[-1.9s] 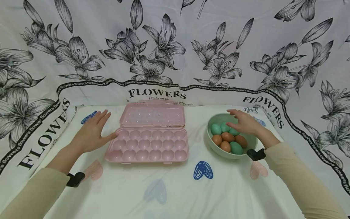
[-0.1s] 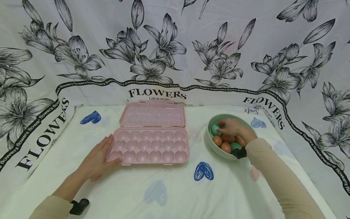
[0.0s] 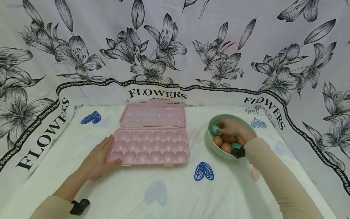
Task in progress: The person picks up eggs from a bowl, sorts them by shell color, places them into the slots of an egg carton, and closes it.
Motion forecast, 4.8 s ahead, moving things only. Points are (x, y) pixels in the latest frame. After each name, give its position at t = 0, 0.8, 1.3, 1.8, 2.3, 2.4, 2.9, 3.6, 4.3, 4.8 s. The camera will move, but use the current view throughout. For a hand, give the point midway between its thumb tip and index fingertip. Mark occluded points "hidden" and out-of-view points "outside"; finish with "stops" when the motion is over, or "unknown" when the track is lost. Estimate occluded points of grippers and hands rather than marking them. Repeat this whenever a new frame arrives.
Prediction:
green egg: (215, 130) (214, 130) (215, 129) (217, 125) (215, 123) (213, 123) (200, 121) (172, 123) (154, 128) (140, 132)
right hand: (213, 128) (211, 129) (212, 128) (213, 125) (212, 122) (210, 122) (196, 120) (167, 123) (148, 128) (134, 132)

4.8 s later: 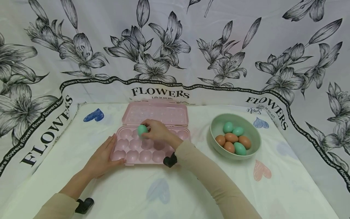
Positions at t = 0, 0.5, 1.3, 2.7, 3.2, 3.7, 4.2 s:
green egg: (143, 130) (131, 131) (125, 133) stops
right hand: (137, 130) (125, 131) (121, 131) (140, 116) (163, 106) (194, 105) (218, 108)

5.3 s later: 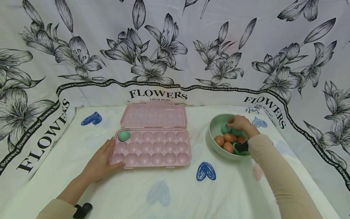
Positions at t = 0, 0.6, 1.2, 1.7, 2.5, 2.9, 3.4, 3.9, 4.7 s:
green egg: (226, 128) (222, 128) (221, 128) (223, 123) (218, 113) (206, 112) (185, 113) (167, 118) (145, 126)
right hand: (224, 125) (219, 126) (217, 126) (220, 122) (215, 112) (202, 110) (180, 112) (162, 118) (140, 126)

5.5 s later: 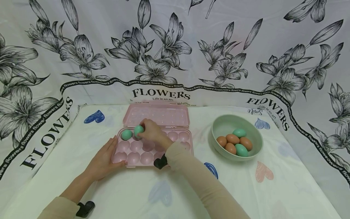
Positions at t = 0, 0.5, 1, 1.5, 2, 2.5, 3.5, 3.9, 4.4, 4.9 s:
right hand: (133, 132) (134, 133) (135, 132) (140, 126) (155, 117) (184, 105) (228, 119) (232, 127) (234, 130) (230, 130)

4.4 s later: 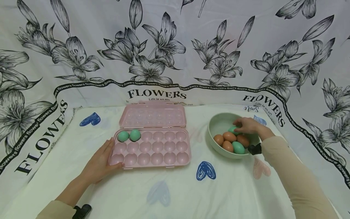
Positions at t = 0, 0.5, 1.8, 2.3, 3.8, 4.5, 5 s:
green egg: (234, 130) (229, 129) (226, 124) (224, 117) (178, 115) (159, 123) (150, 128)
right hand: (231, 128) (226, 128) (222, 122) (220, 115) (173, 115) (153, 123) (144, 129)

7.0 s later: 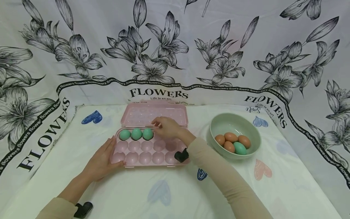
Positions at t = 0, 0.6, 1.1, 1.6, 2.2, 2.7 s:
right hand: (149, 127) (170, 116) (197, 115) (219, 127) (231, 140) (233, 145)

